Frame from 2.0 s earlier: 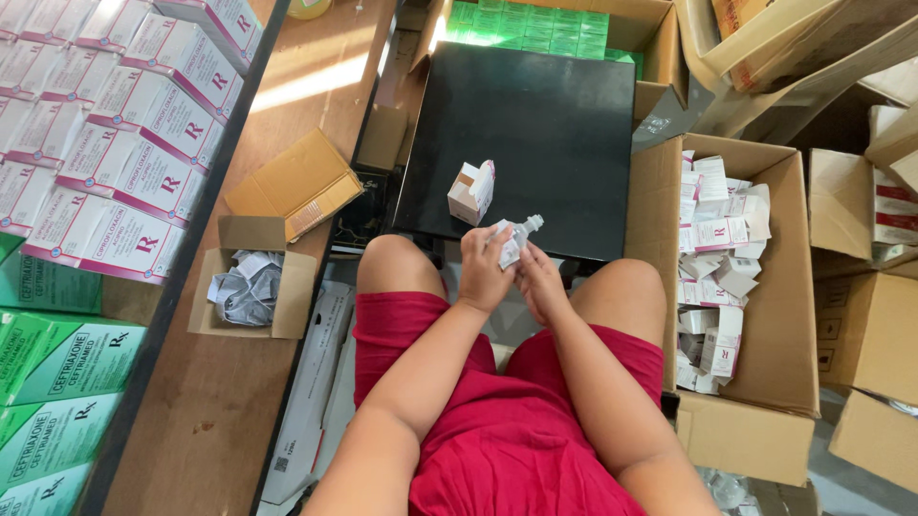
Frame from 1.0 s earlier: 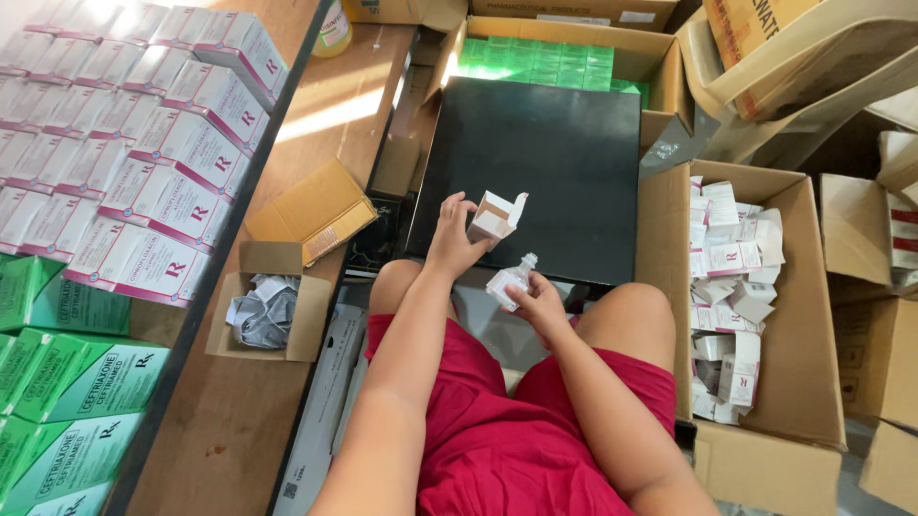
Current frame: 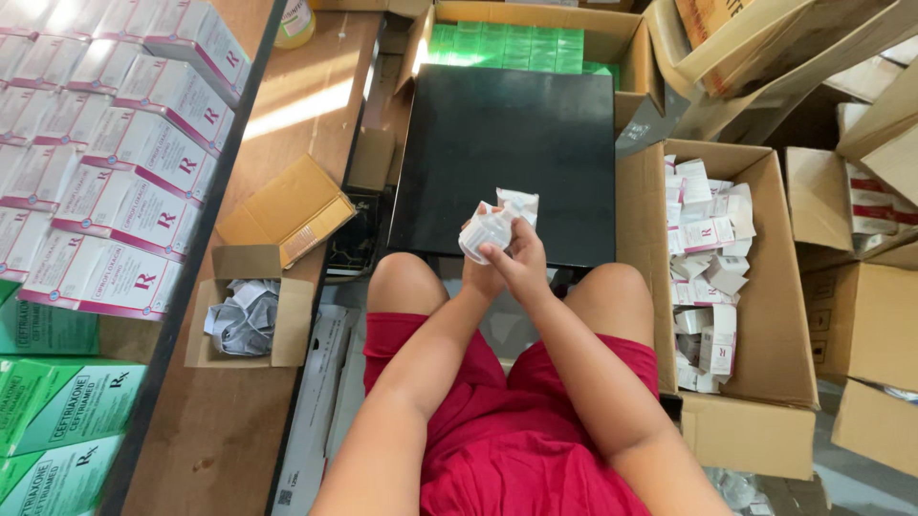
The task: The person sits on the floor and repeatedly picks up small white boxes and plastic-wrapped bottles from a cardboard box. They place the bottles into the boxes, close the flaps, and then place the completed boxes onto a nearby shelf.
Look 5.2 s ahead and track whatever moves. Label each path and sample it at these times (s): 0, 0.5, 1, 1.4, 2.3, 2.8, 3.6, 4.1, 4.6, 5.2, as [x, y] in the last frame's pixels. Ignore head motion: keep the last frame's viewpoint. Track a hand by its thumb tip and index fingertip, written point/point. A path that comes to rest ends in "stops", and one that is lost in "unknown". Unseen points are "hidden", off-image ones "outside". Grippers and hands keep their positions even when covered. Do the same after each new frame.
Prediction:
small white and pink medicine box: [512, 215] [528, 225] [524, 226] [517, 228] [513, 224] [529, 233] [526, 240] [528, 226] stops
clear plastic bottle wrapped in a leaflet: [488, 234] [540, 218] [524, 226] [516, 230] [516, 226] [537, 243] [531, 246] [527, 232] [526, 232] hidden
left hand: [522, 244]/[512, 210] [524, 254]/[501, 211] [518, 252]/[501, 215] [517, 250]/[501, 211] [515, 247]/[503, 215] [520, 257]/[516, 223] [518, 257]/[518, 223] [514, 257]/[517, 224] [523, 254]/[505, 211] [529, 272]/[524, 232]
right hand: [483, 248]/[494, 213] [519, 227]/[545, 206] [512, 243]/[531, 210] [505, 245]/[521, 215] [504, 241]/[521, 207] [515, 254]/[535, 223] [511, 259]/[536, 225] [515, 256]/[542, 223] [523, 254]/[547, 224] [548, 237]/[564, 215]

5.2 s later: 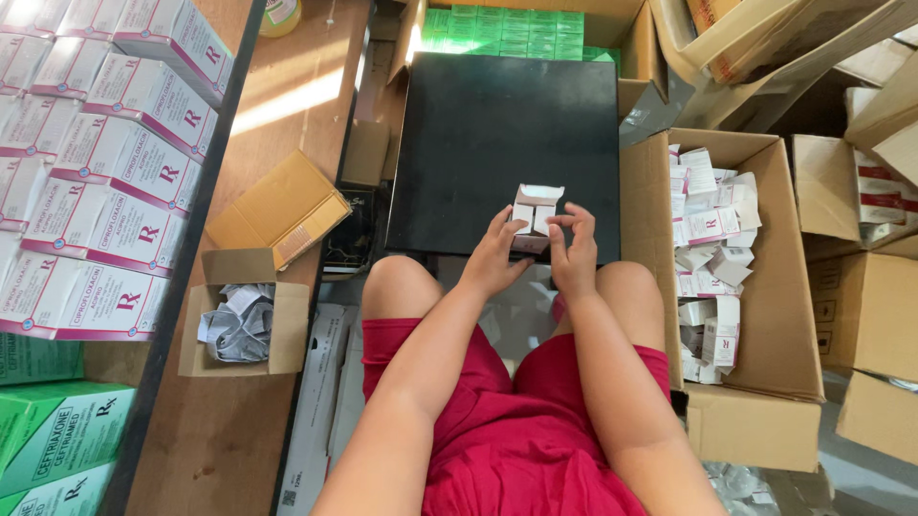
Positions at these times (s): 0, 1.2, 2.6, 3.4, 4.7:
left hand: [529, 264]/[524, 224] [518, 242]/[516, 206] outside [323, 175]/[337, 149] [664, 372]/[665, 358]
right hand: [548, 229]/[565, 205] [541, 230]/[546, 222] [520, 269]/[521, 243] [534, 279]/[536, 255] [620, 420]/[626, 407]

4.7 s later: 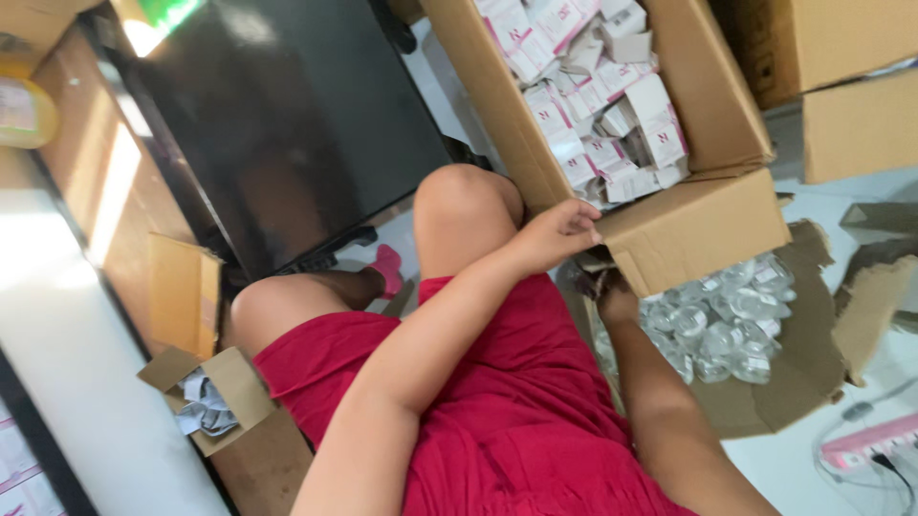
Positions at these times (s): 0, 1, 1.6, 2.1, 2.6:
clear plastic bottle: hidden [307, 190] [300, 161] [298, 171] [298, 171]
left hand: [597, 240]/[598, 219] [348, 173]/[321, 164] [358, 174]/[294, 158] [348, 174]/[288, 162] [343, 177]/[269, 168]
right hand: [603, 282]/[605, 265] [531, 215]/[537, 185] [564, 69]/[585, 47] [602, 55]/[600, 54] [598, 50]/[593, 69]

